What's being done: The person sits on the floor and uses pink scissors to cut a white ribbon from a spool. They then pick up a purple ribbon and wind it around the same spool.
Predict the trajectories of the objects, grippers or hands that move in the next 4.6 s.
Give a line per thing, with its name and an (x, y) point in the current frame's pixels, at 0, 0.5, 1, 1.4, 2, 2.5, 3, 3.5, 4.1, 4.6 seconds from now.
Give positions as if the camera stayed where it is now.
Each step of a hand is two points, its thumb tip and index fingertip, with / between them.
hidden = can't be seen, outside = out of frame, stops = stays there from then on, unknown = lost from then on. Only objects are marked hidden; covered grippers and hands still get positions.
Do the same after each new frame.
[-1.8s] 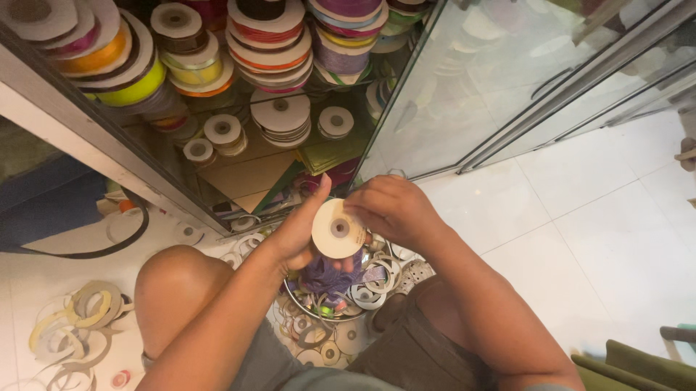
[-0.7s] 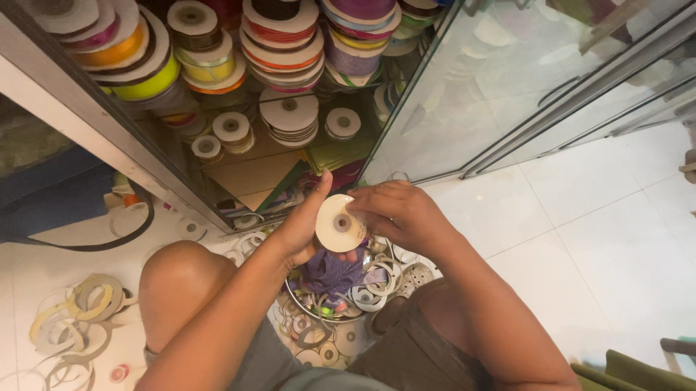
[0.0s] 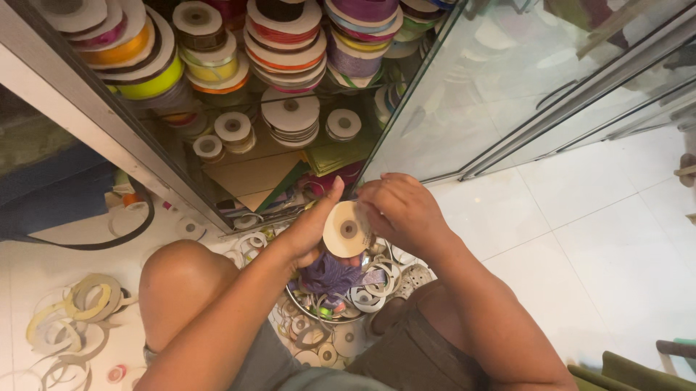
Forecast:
cream cardboard ribbon spool: (348, 229) (340, 208) (340, 212) (341, 213) (336, 213) (336, 216) (335, 217) (326, 201) (328, 206) (333, 197)
left hand: (337, 180)/(369, 222) (324, 170)/(357, 176) (328, 176)/(360, 182) (330, 176)/(362, 181) (328, 175)/(361, 183) (331, 179)/(361, 186) (331, 178)/(362, 186) (311, 162)/(351, 168) (308, 161)/(350, 173) (316, 191)/(328, 146)
right hand: (366, 202)/(358, 196) (358, 203)/(348, 189) (354, 213)/(347, 200) (351, 209)/(348, 201) (348, 212)/(345, 202) (348, 213)/(345, 202) (351, 213)/(345, 203) (384, 183)/(375, 176) (356, 204)/(357, 179) (348, 204)/(353, 185)

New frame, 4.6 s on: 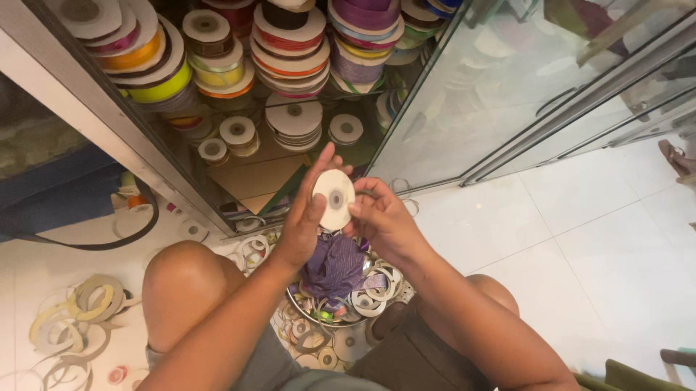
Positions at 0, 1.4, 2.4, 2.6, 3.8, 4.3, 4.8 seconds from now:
left hand: (317, 192)/(329, 149) (313, 172)/(344, 166) (316, 174)/(345, 169) (318, 176)/(348, 171) (319, 179)/(349, 172) (354, 206)/(349, 171) (358, 209)/(355, 175)
right hand: (350, 206)/(355, 188) (345, 210)/(344, 206) (348, 210)/(349, 205) (356, 206)/(354, 199) (362, 202)/(360, 197) (371, 192)/(371, 191) (381, 181)/(379, 181)

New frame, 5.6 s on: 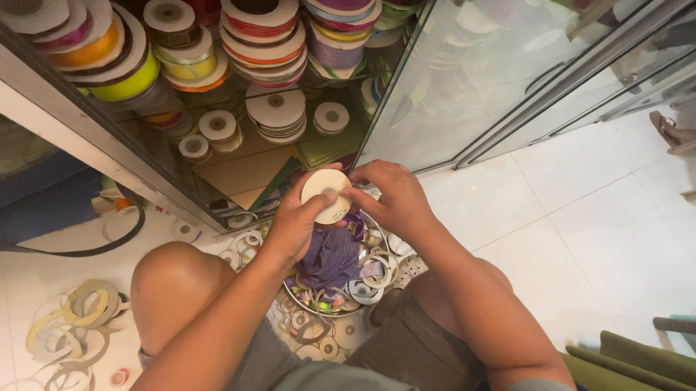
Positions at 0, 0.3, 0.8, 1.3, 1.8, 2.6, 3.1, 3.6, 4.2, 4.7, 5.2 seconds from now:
cream cardboard ribbon spool: (327, 197) (328, 199) (333, 200) (330, 200) (322, 195) (326, 199) (326, 200) (331, 201) (340, 220) (325, 214) (327, 215)
left hand: (338, 195)/(335, 165) (339, 198)/(337, 167) (341, 201)/(342, 170) (341, 203)/(345, 169) (332, 196)/(334, 162) (325, 187)/(332, 165) (328, 188)/(334, 166) (333, 202)/(322, 167) (305, 186)/(329, 166) stops
right hand: (343, 192)/(351, 178) (349, 186)/(350, 183) (359, 179)/(360, 175) (396, 154)/(393, 151) (402, 152)/(408, 179) (351, 186)/(344, 174) (348, 189)/(347, 179) (344, 182)/(333, 170) (338, 195)/(327, 191) (331, 206)/(330, 196) (331, 203)/(333, 197)

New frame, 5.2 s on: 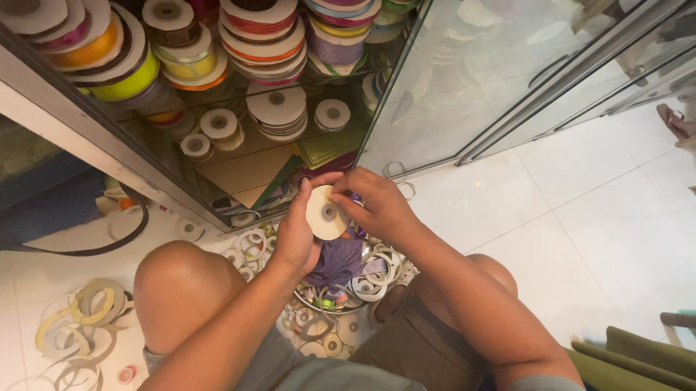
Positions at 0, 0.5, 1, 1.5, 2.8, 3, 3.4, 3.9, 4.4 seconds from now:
left hand: (304, 180)/(336, 174) (306, 180)/(338, 174) (313, 181)/(341, 171) (311, 179)/(341, 170) (311, 178)/(343, 172) (311, 178)/(343, 171) (312, 178)/(345, 171) (311, 179)/(345, 172) (295, 177)/(315, 161)

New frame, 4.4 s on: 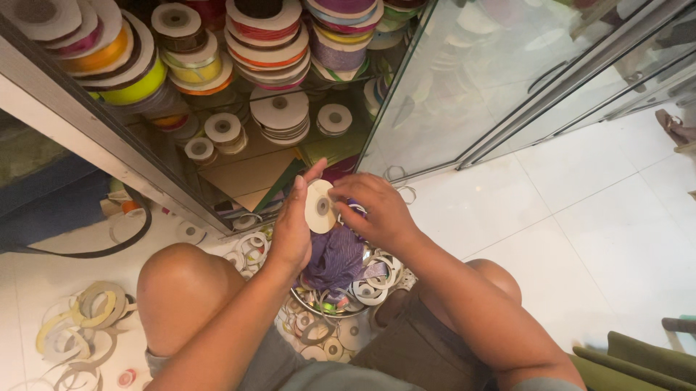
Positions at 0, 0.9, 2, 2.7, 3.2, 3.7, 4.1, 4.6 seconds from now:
cream cardboard ribbon spool: (321, 206) (326, 212) (327, 215) (335, 217) (327, 211) (320, 204) stops
left hand: (297, 179)/(317, 164) (306, 184)/(327, 167) (312, 180)/(337, 172) (322, 183)/(348, 176) (309, 181)/(338, 172) (297, 178)/(325, 170) stops
right hand: (336, 202)/(330, 190) (334, 202)/(335, 197) (337, 202)/(336, 194) (376, 181)/(359, 168) (385, 180)/(373, 193) (340, 208)/(335, 199) (326, 217)/(325, 207) (345, 210)/(347, 215)

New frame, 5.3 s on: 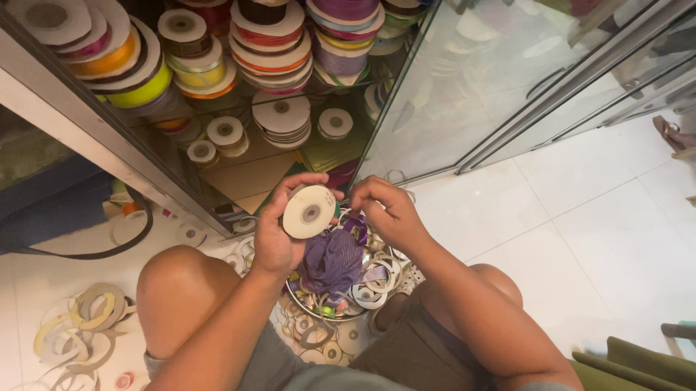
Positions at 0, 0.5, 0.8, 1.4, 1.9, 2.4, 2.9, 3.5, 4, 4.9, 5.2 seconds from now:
cream cardboard ribbon spool: (309, 212) (276, 205) (264, 204) (269, 197) (295, 197) (293, 200) (306, 207) (317, 219) (309, 213) (287, 207) (283, 206)
purple striped cloth: (332, 262) (332, 262) (316, 255) (307, 262) (256, 172) (285, 226) (329, 238) (402, 191) (360, 167) (287, 171) (280, 183)
left hand: (281, 191)/(317, 175) (240, 184)/(279, 167) (225, 181)/(268, 169) (233, 172)/(273, 162) (265, 175)/(291, 163) (263, 182)/(298, 171) (287, 205)/(315, 187) (292, 185)/(331, 185) (279, 186)/(316, 177) (272, 183)/(302, 182) (272, 184)/(298, 184)
right hand: (361, 201)/(352, 209) (342, 222)/(339, 209) (344, 260)/(335, 245) (320, 262)/(319, 256) (380, 173)/(370, 168) (316, 223)/(312, 209) (330, 238)/(315, 217) (371, 215)/(372, 200) (379, 178)/(375, 173) (308, 231)/(294, 220) (306, 244)/(283, 227)

